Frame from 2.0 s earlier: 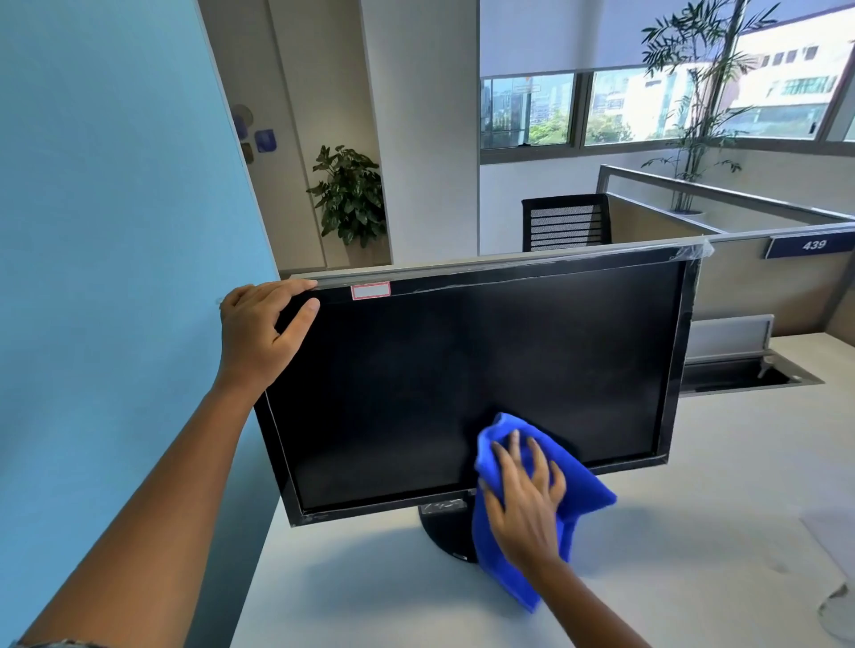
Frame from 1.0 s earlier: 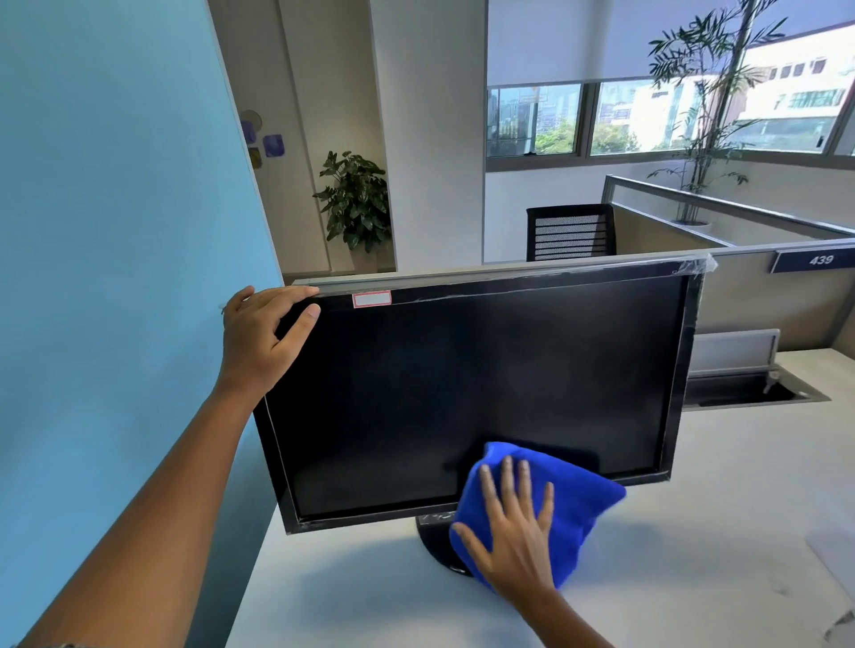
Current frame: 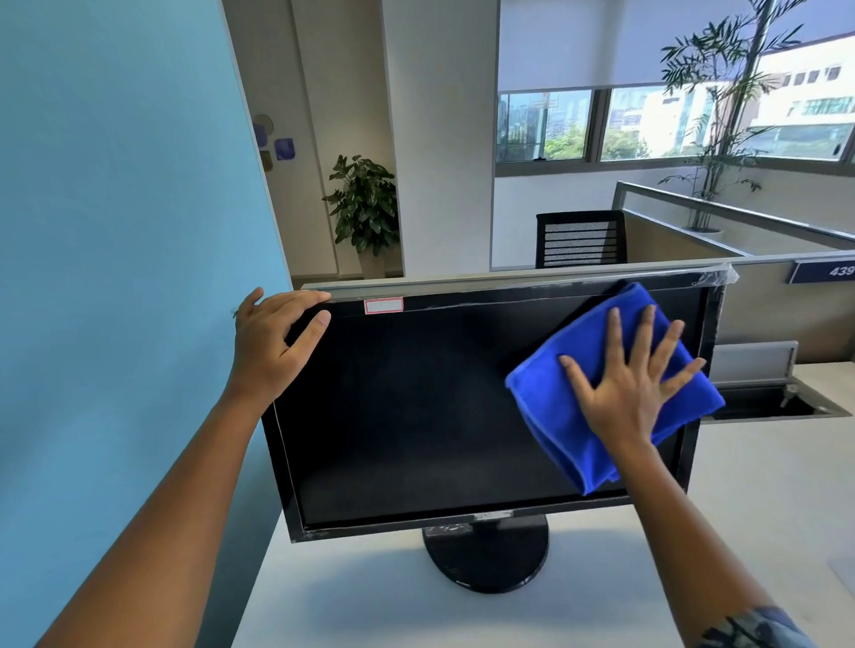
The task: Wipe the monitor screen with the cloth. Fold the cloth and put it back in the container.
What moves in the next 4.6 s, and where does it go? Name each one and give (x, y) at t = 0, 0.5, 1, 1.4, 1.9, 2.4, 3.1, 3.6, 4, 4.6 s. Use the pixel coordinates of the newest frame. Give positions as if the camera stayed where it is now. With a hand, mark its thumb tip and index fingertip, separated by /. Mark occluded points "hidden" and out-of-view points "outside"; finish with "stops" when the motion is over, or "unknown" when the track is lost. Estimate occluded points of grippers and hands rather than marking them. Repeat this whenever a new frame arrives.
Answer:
blue cloth: (611, 387) (634, 464) (577, 540) (566, 607) outside outside outside outside outside outside
left hand: (322, 311)/(325, 298) (322, 310)/(324, 299) (322, 310)/(322, 298) (326, 311)/(326, 300) (299, 313)/(294, 294) (537, 460)/(503, 401) (622, 631)/(604, 582) (627, 623)/(626, 617) outside outside
right hand: (568, 356)/(618, 310) (610, 429)/(647, 405) (550, 504)/(561, 473) (578, 545)/(553, 534) outside outside (709, 646)/(675, 583) (742, 619)/(712, 595) outside outside

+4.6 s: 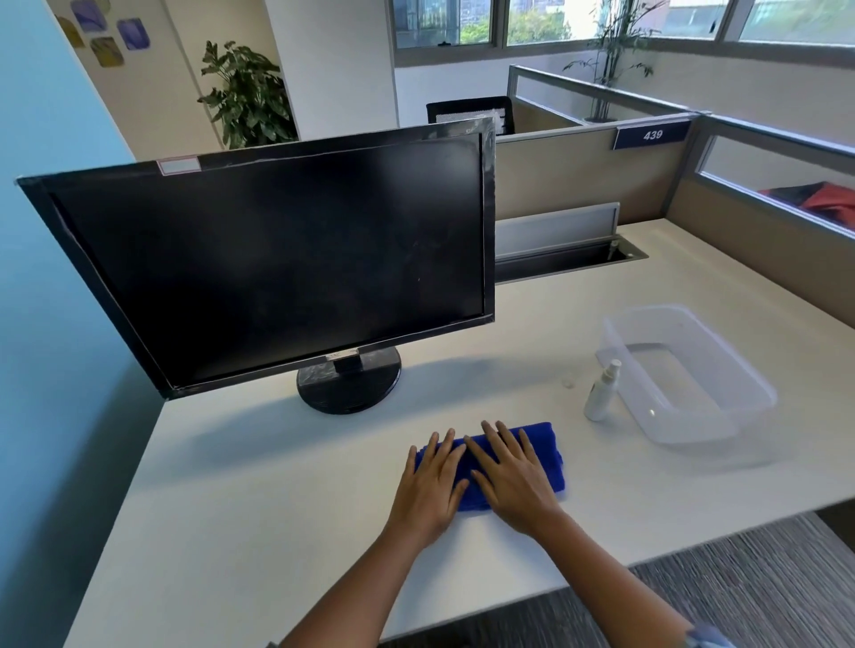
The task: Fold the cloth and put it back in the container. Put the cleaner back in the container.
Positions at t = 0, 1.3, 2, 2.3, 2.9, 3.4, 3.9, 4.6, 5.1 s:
blue cloth: (492, 468) (618, 420) (725, 381) (713, 391) (716, 380) stops
small clear bottle cap: (568, 379) (568, 379) (568, 379) (568, 379) hidden hidden hidden hidden (624, 340)
left hand: (463, 475)/(457, 439) (570, 421)/(560, 405) (673, 357)/(667, 357) (661, 376)/(652, 387) (634, 332)/(615, 312) (493, 440)/(478, 433) (498, 447)/(476, 448) (501, 448)/(479, 449) (505, 439)/(479, 449)
right hand: (476, 469)/(473, 435) (664, 402)/(641, 380) (716, 345)/(697, 343) (706, 353)/(698, 363) (681, 329)/(667, 318) (537, 363)/(522, 349) (555, 376)/(560, 355) (562, 358)/(548, 358) (627, 342)/(619, 326)

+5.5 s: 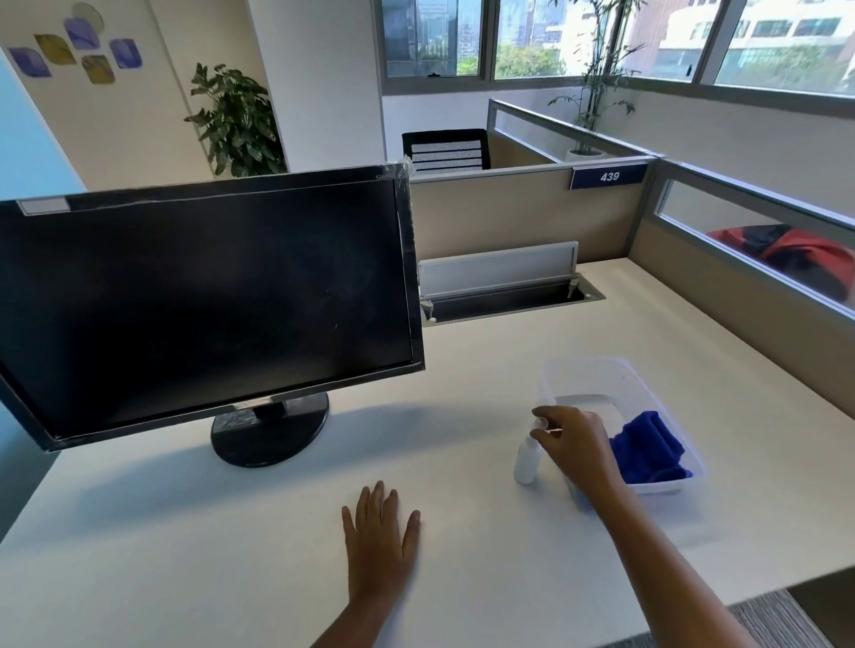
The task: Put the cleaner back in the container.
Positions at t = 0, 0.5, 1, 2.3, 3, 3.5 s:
small white spray bottle: (529, 456) (528, 456) (526, 458) (590, 363) (581, 394) (580, 396)
small clear bottle cap: (540, 424) hidden hidden (602, 341) (591, 372) (591, 373)
left hand: (410, 504)/(393, 514) (414, 516)/(395, 507) (414, 505)/(394, 509) (414, 516)/(394, 512) stops
right hand: (536, 430)/(535, 409) (517, 456)/(532, 420) (514, 453)/(528, 424) (572, 364)/(594, 350) (567, 394)/(589, 382) (564, 397)/(596, 375)

